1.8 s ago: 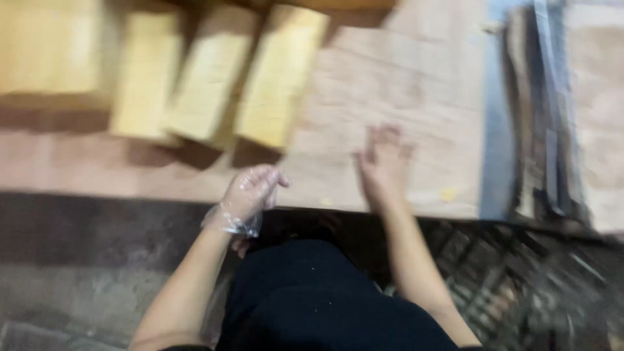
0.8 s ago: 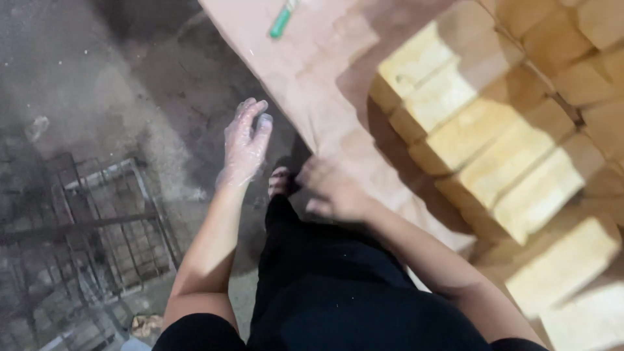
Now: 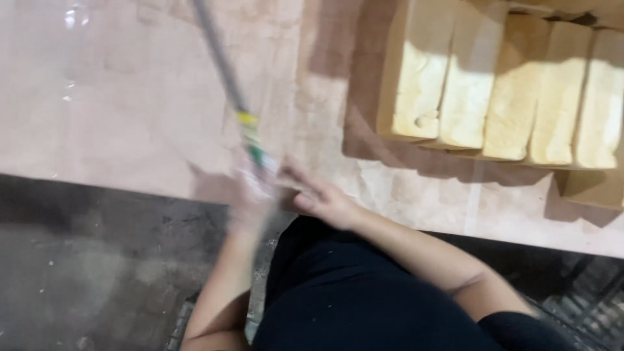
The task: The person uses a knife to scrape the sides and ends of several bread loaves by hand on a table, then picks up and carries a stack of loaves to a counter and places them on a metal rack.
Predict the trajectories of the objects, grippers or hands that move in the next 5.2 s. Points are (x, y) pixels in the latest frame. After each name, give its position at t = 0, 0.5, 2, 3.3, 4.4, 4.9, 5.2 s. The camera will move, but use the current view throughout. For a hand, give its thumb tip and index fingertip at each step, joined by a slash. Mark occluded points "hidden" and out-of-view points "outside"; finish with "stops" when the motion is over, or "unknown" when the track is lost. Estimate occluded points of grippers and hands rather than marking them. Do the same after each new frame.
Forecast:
long knife with green handle: (230, 86) (526, 113) (290, 161) (324, 88) (329, 140) (291, 143) (320, 129)
pale yellow bread loaf: (421, 68) (421, 68) (261, 126) (247, 125) (276, 130) (279, 130) (262, 130)
left hand: (279, 164)/(267, 156) (478, 118)/(456, 61) (261, 174)/(217, 83) (240, 124)/(203, 91) (276, 182)/(246, 88) (275, 184)/(239, 91) (260, 183)/(230, 95)
right hand: (297, 199)/(289, 162) (509, 192)/(505, 167) (333, 191)/(305, 162) (300, 142)/(297, 121) (353, 167)/(342, 145) (346, 170)/(330, 151) (365, 167)/(354, 145)

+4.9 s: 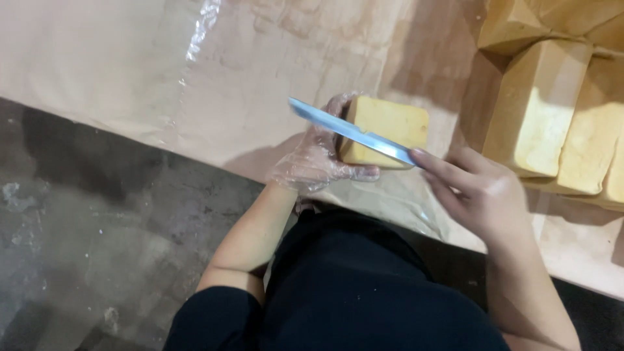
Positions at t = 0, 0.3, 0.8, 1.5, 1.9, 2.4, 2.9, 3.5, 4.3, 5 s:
long knife with green handle: (385, 147) (411, 140) (429, 96) (367, 163) (370, 177) (371, 179) (352, 183) (381, 99) (330, 193) (347, 120)
pale yellow bread loaf: (386, 133) (372, 131) (311, 147) (287, 136) (290, 137) (290, 137) (289, 137) (283, 136) (270, 134) (270, 130)
left hand: (378, 178)/(360, 96) (366, 174)/(352, 97) (343, 112)/(334, 83) (322, 197)/(306, 157) (321, 192)/(304, 150) (298, 188)/(291, 182) (307, 199)/(293, 160) (267, 180)/(220, 135) (259, 204)/(245, 186) (299, 188)/(287, 147)
right hand: (441, 176)/(433, 156) (454, 178)/(451, 156) (406, 130)/(405, 113) (391, 186)/(382, 164) (399, 203)/(387, 180) (403, 206)/(391, 182) (384, 206)/(370, 184) (376, 110)/(368, 103) (349, 206)/(328, 186) (370, 143)/(362, 121)

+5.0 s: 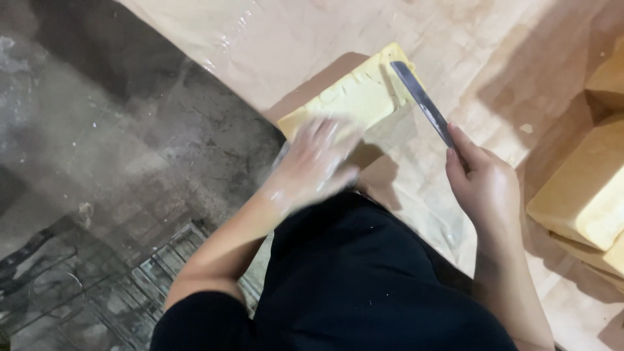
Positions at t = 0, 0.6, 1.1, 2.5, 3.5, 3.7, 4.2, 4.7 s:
long knife with green handle: (436, 119) (424, 114) (480, 81) (477, 164) (482, 99) (427, 120) (466, 111) (466, 111)
pale yellow bread loaf: (349, 99) (355, 108) (355, 103) (359, 94) (272, 28) (279, 38) (255, 13) (271, 2)
left hand: (353, 173)/(360, 125) (389, 94)/(386, 52) (429, 205)/(451, 158) (362, 159)/(364, 94) (233, 15)/(241, 20) (242, 19)/(239, 18) (233, 25)/(233, 9) (243, 17)/(241, 16)
right hand: (450, 154)/(452, 126) (435, 149)/(440, 123) (458, 109)/(467, 95) (462, 169)/(475, 142) (450, 108)/(454, 91) (417, 136)/(416, 116) (407, 109)/(417, 86) (349, 132)/(343, 128)

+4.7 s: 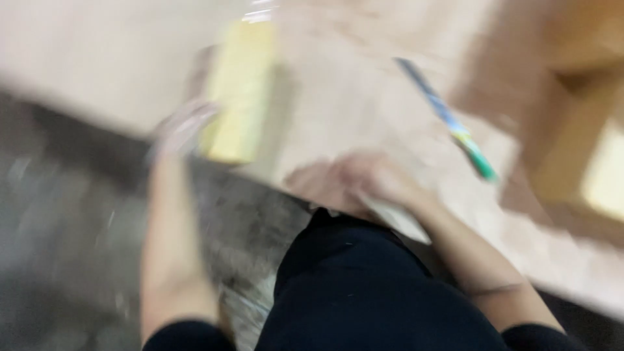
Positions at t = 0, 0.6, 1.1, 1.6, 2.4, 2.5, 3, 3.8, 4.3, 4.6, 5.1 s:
long knife with green handle: (447, 119) (447, 119) (445, 115) (493, 155) (438, 192) (444, 197) (516, 154) (514, 139) (476, 211) (498, 218) (587, 194)
golden yellow bread loaf: (585, 161) (600, 124) (366, 199) (453, 214) (438, 199) (435, 197) (456, 202) (450, 214) (489, 196) (496, 212) (505, 219)
left hand: (219, 106)/(218, 104) (380, 215)/(379, 192) (389, 221)/(421, 162) (422, 244)/(415, 162) (415, 232)/(397, 151) (413, 231)/(394, 150) (436, 233)/(434, 155) (430, 245)/(441, 167) (471, 239)/(464, 155) (476, 250)/(476, 169) (483, 258)/(496, 169)
right hand: (343, 179)/(337, 176) (552, 179)/(574, 162) (447, 186)/(452, 161) (524, 203)/(530, 182) (506, 236)/(508, 222) (503, 238)/(504, 222) (516, 208)/(522, 187) (502, 184)/(514, 158) (558, 262)/(556, 236) (574, 262)/(573, 242) (622, 253)/outside

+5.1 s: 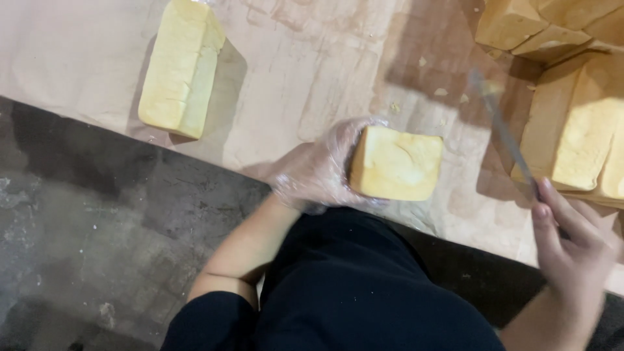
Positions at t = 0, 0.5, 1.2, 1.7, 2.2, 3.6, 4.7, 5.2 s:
long knife with green handle: (517, 156) (430, 104) (399, 66) (392, 97) (382, 99) (467, 155) (435, 167) (476, 166)
pale yellow bread loaf: (181, 67) (181, 67) (181, 67) (215, 82) (220, 85) (385, 144) (409, 165) (400, 160)
golden yellow bread loaf: (398, 164) (337, 140) (306, 142) (294, 124) stops
left hand: (384, 205)/(385, 117) (317, 200)/(300, 134) (265, 173)/(227, 141) (210, 134)/(206, 118) (220, 149)/(204, 123) (355, 188)/(371, 158) (358, 216)/(366, 175) (354, 215)/(359, 161)
right hand: (529, 200)/(537, 175) (410, 136)/(407, 122) (375, 98)/(372, 83) (360, 133)/(360, 118) (353, 127)/(360, 112) (472, 185)/(477, 165) (452, 190)/(450, 171) (478, 190)/(481, 175)

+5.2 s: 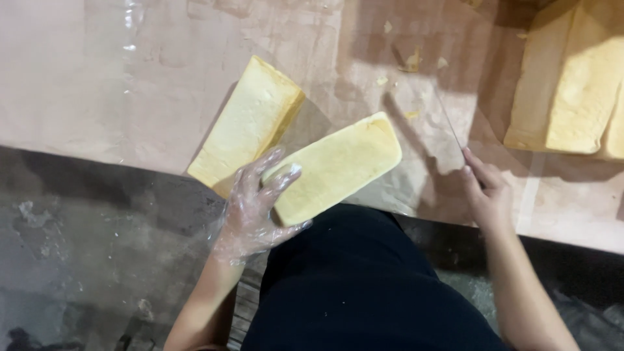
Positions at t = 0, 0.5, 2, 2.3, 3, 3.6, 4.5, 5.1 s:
long knife with green handle: (456, 139) (362, 27) (285, 85) (349, 99) (349, 99) (407, 101) (355, 193) (332, 173)
pale yellow bread loaf: (333, 169) (146, 109) (81, 76) stops
golden yellow bread loaf: (564, 78) (564, 78) (564, 78) (564, 78) (361, 149) (339, 146) (357, 121) (352, 118)
left hand: (310, 223)/(299, 169) (72, 165)/(78, 137) (185, 145)/(112, 132) (292, 168)/(283, 130) (349, 193)/(333, 110) (316, 201)/(275, 122) (339, 180)/(298, 109) (330, 179)/(292, 105)
right hand: (458, 168)/(460, 151) (330, 69)/(320, 46) (294, 115)/(293, 88) (476, 130)/(518, 119) (417, 139)/(412, 127) (428, 159)/(434, 129) (408, 218)/(391, 196) (406, 206)/(389, 189)

